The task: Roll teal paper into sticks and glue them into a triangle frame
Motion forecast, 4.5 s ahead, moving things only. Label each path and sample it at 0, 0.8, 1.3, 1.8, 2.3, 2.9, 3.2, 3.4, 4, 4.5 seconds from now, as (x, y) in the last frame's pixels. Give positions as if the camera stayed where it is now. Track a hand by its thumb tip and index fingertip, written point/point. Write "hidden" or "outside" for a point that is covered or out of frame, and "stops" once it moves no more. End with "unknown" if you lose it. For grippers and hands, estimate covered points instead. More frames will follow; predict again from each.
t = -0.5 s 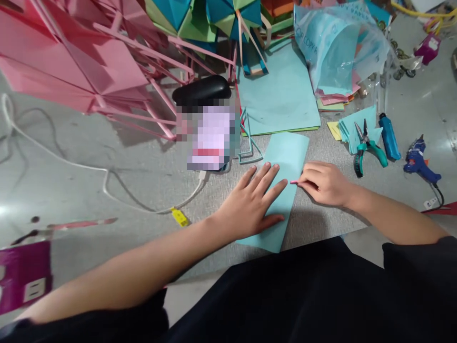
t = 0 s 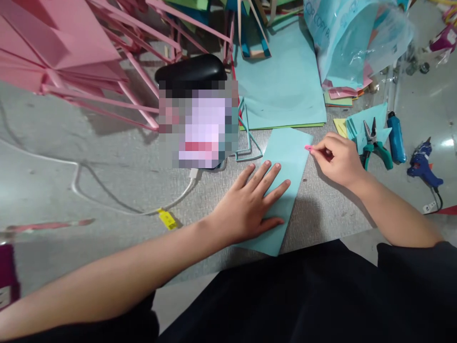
folded teal paper sheet: (277, 189) (280, 183) (279, 181) (281, 179) (281, 180) (280, 181) (280, 182) (280, 183) (278, 186) (277, 189)
small pink craft knife: (310, 148) (298, 192) (286, 216) (277, 250) (281, 260) (292, 215) (295, 200) (300, 182) (317, 134) (334, 146)
left hand: (277, 219)/(288, 183) (278, 200)/(290, 173) (281, 201)/(291, 172) (281, 205)/(292, 173) (280, 205)/(292, 174) (281, 205)/(291, 173) (282, 205)/(291, 173) (281, 205)/(291, 174) (278, 203)/(288, 174) (279, 202)/(287, 173)
right hand: (311, 148)/(317, 156) (301, 187)/(300, 194) (287, 214)/(290, 218) (279, 243)/(279, 247) (285, 247)/(283, 256) (291, 217)/(293, 220) (296, 200)/(297, 205) (303, 183)/(303, 187) (314, 135)/(315, 140) (342, 274)/(355, 288)

